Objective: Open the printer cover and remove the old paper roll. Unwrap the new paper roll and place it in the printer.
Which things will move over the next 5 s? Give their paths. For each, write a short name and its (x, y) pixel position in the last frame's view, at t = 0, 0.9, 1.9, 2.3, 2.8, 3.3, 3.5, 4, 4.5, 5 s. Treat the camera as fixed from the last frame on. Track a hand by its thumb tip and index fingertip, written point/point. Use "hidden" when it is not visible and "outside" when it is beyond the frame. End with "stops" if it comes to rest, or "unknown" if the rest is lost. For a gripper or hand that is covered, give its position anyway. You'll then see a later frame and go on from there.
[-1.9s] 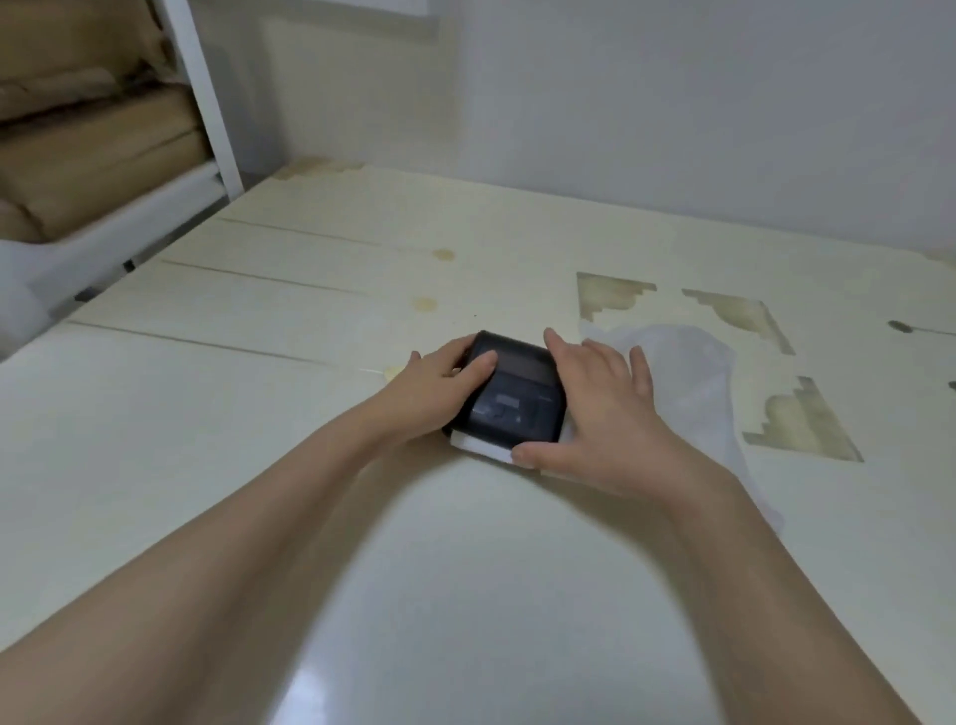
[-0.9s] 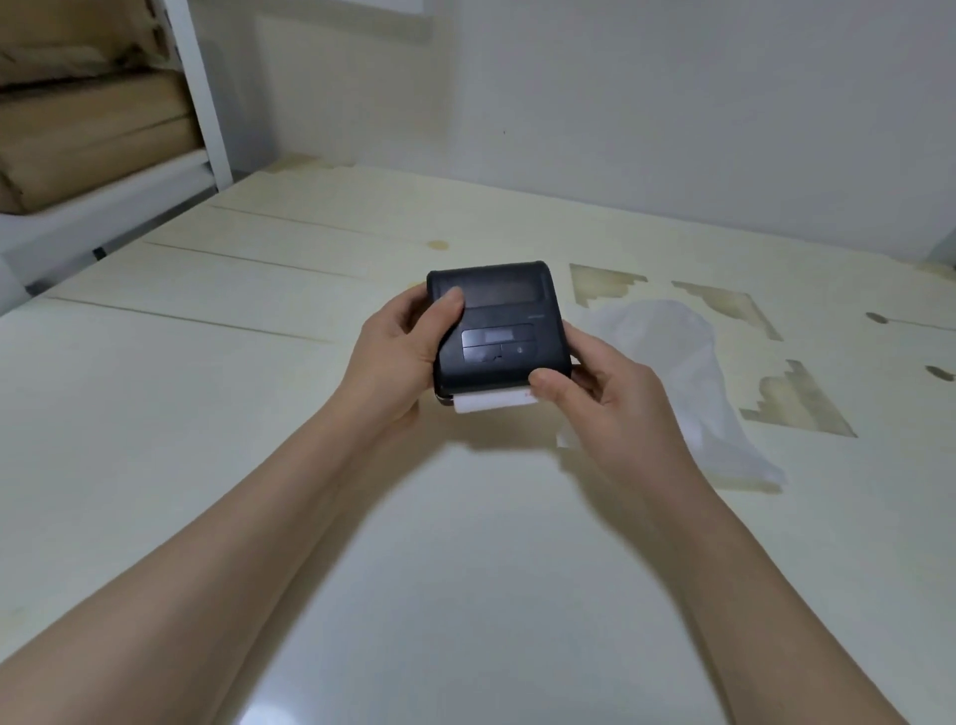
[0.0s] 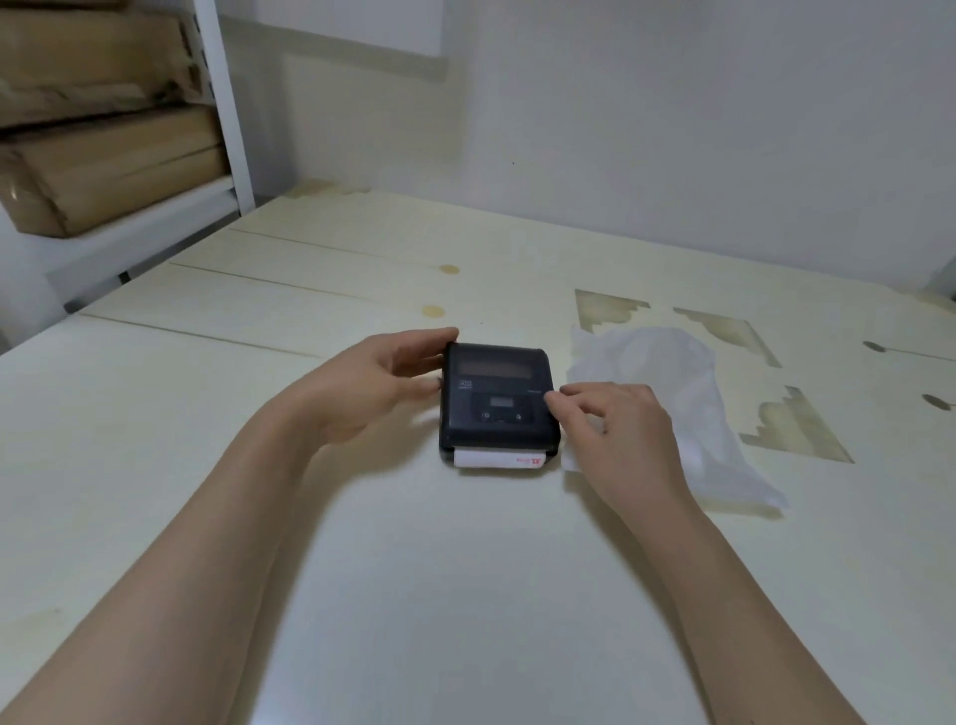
black portable printer: (499, 401) (505, 376) (501, 378) (505, 371) stops
flat white strip of old printer paper: (499, 459) (499, 459) (533, 386) (726, 385) (955, 557) (924, 544) stops
translucent white wrapping paper: (669, 401) (669, 401) (669, 401) (669, 401) (669, 401) (662, 407) (675, 407) (708, 427) (693, 425) (738, 418)
new white paper roll: hidden hidden hidden hidden hidden hidden hidden hidden (656, 455) (679, 460)
left hand: (437, 386)/(456, 338) (443, 299)/(471, 334) (483, 347)/(410, 313) (548, 452)/(471, 337) (677, 470)/(714, 410) (771, 491)/(762, 496) (772, 486)/(759, 493) (631, 458)/(636, 469) (613, 461)/(593, 408) (659, 403)/(653, 405)
right hand: (557, 392)/(546, 411) (572, 339)/(556, 312) (568, 384)/(542, 375) (751, 420)/(734, 383) (824, 520)/(796, 469) (782, 499)/(783, 490) (784, 501)/(782, 508) (802, 516)/(782, 518) (722, 478)/(761, 452) (715, 430)/(708, 439)

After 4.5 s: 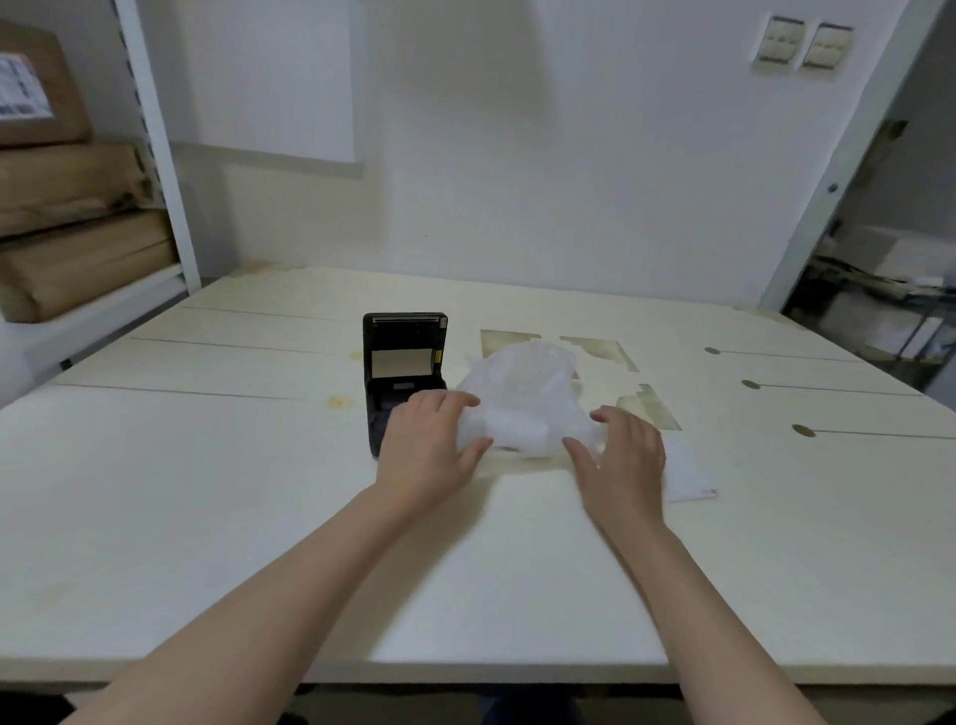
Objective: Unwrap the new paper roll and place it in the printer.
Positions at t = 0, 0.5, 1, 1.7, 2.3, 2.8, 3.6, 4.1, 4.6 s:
translucent white wrapping paper: (523, 398) (537, 391) (545, 382) (536, 372) (549, 389) stops
new white paper roll: (515, 429) (533, 431) (538, 421) (551, 390) (594, 369) (581, 385) (528, 385) (518, 391) (504, 393)
small white sealing sticker: hidden hidden hidden hidden hidden (576, 387) (582, 367) hidden hidden
left hand: (485, 436)/(471, 403) (517, 394)/(518, 398) (495, 410)/(537, 395) (499, 425)/(519, 371) (552, 409)/(548, 353) (570, 365)/(575, 353) (529, 363)/(509, 366) (518, 368)/(494, 369) (506, 377)/(483, 366)
right hand: (570, 443)/(594, 421) (551, 405)/(554, 415) (558, 405)/(561, 409) (545, 408)/(554, 384) (593, 376)/(595, 368) (596, 371)/(550, 378) (592, 373)/(591, 375) (595, 422)/(592, 429) (561, 373)/(560, 367)

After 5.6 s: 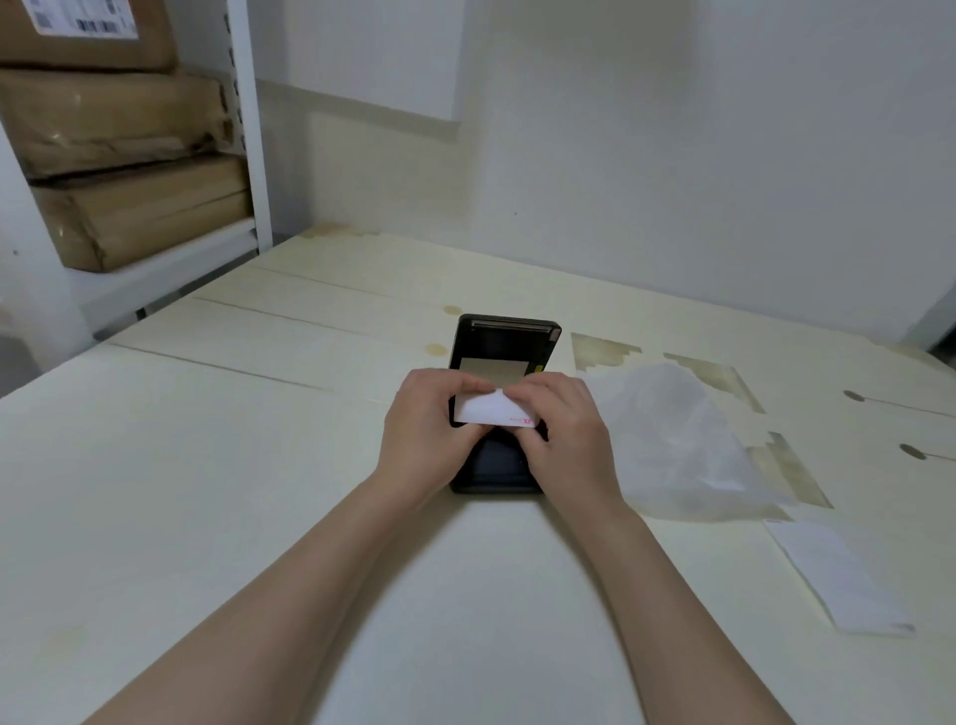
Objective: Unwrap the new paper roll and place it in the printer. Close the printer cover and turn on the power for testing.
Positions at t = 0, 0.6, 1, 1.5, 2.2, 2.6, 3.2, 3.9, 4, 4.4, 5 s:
black portable printer: (500, 401) (500, 401) (500, 401) (500, 401) (500, 401) (509, 393) (507, 417) (500, 415) (502, 418) (509, 424) (528, 386)
new white paper roll: (494, 407) (502, 411) (509, 423) (511, 436) (511, 451) (504, 452) (508, 491) (508, 491) (508, 491) (473, 492) (473, 349)
left hand: (499, 410)/(495, 384) (512, 478)/(497, 386) (501, 467)/(498, 394) (497, 476)/(495, 437) (493, 453)/(496, 445) (499, 466)/(454, 344) (497, 465)/(489, 376) (482, 432)/(446, 417) (479, 430)/(459, 418) (460, 414)/(472, 386) (481, 375)/(492, 382)
right hand: (524, 419)/(511, 396) (526, 423)/(512, 410) (535, 444)/(521, 441) (537, 493)/(525, 483) (564, 444)/(554, 420) (555, 327)/(561, 296) (529, 454)/(524, 424) (548, 397)/(569, 369) (542, 377)/(562, 365) (555, 371)/(556, 402) (588, 361)/(561, 367)

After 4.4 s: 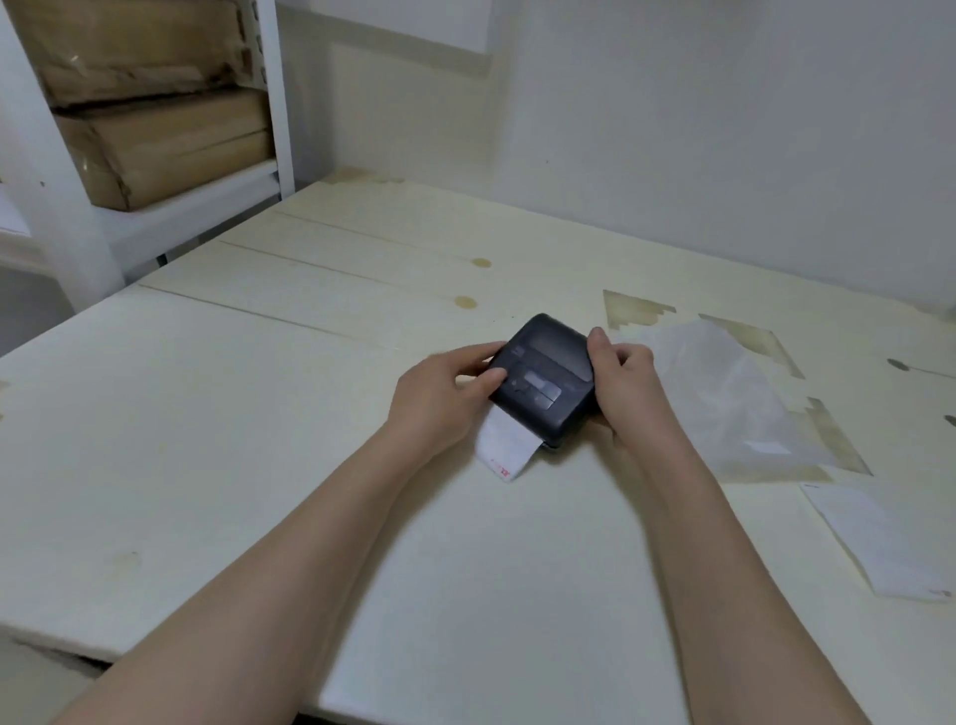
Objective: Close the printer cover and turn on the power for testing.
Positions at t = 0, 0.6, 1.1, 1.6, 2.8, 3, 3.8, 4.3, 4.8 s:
black portable printer: (544, 378) (567, 339) (571, 356) (547, 331) (558, 331) (556, 331) (560, 325) stops
new white paper roll: (506, 444) (512, 299) (535, 287) (490, 296) (555, 397) (554, 399) (552, 394) stops
left hand: (496, 365)/(508, 338) (519, 325)/(530, 334) (528, 306)/(524, 316) (509, 309)/(495, 326) (536, 343)/(515, 298) (537, 344)/(515, 298) (537, 336)/(510, 283) stops
right hand: (596, 325)/(593, 358) (636, 313)/(602, 320) (655, 317)/(631, 372) (563, 329)/(562, 339) (616, 327)/(582, 321) (613, 327)/(578, 323) (600, 334)/(577, 311) (593, 340)/(579, 309) (590, 340)/(578, 307)

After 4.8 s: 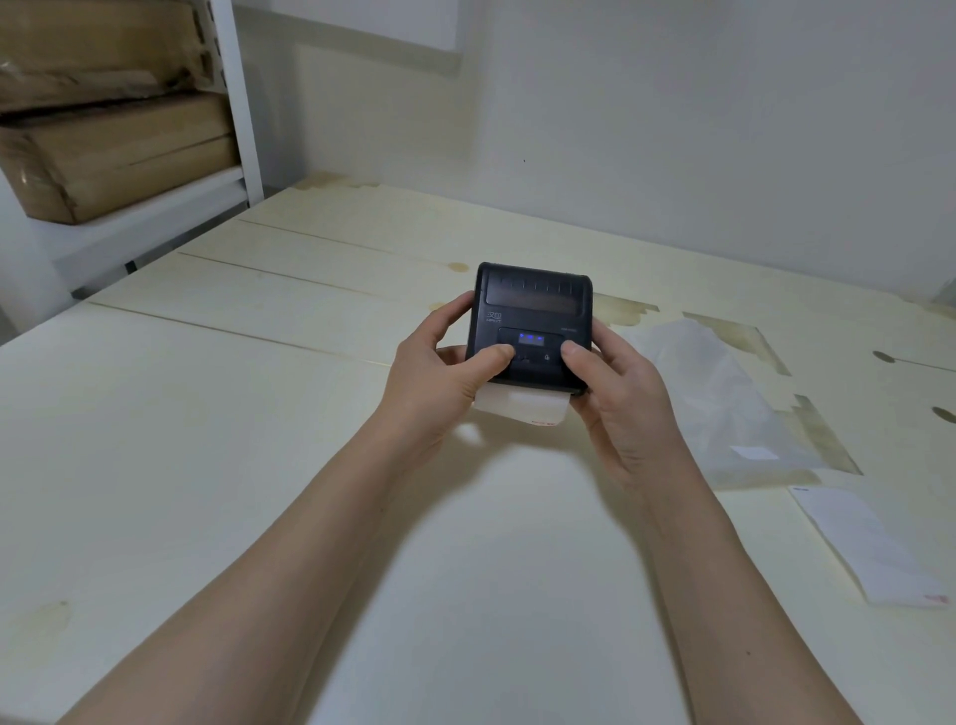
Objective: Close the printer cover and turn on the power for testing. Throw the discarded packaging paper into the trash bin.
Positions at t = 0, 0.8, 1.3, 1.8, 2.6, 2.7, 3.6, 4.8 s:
black portable printer: (532, 327) (547, 319) (547, 319) (545, 315) (497, 344) (502, 346) (484, 353) (484, 353)
flat white strip of old printer paper: (866, 546) (866, 546) (866, 546) (866, 546) (866, 546) (866, 546) (873, 498) (842, 524)
translucent white wrapping paper: (713, 402) (713, 402) (713, 402) (713, 402) (713, 402) (713, 402) (713, 402) (742, 468)
new white paper roll: (523, 404) (535, 397) (536, 397) (535, 394) (514, 432) (517, 435) (481, 435) (481, 435)
left hand: (506, 343)/(477, 283) (524, 336)/(492, 278) (525, 336)/(492, 277) (520, 331)/(489, 279) (491, 342)/(453, 311) (494, 343)/(458, 313) (654, 380)/(652, 337) (767, 436)/(657, 364)
right hand: (563, 348)/(551, 312) (566, 353)/(566, 310) (566, 354)/(568, 310) (570, 342)/(561, 312) (580, 330)/(575, 340) (580, 332)/(574, 344) (822, 490)/(887, 488) (824, 484)/(847, 478)

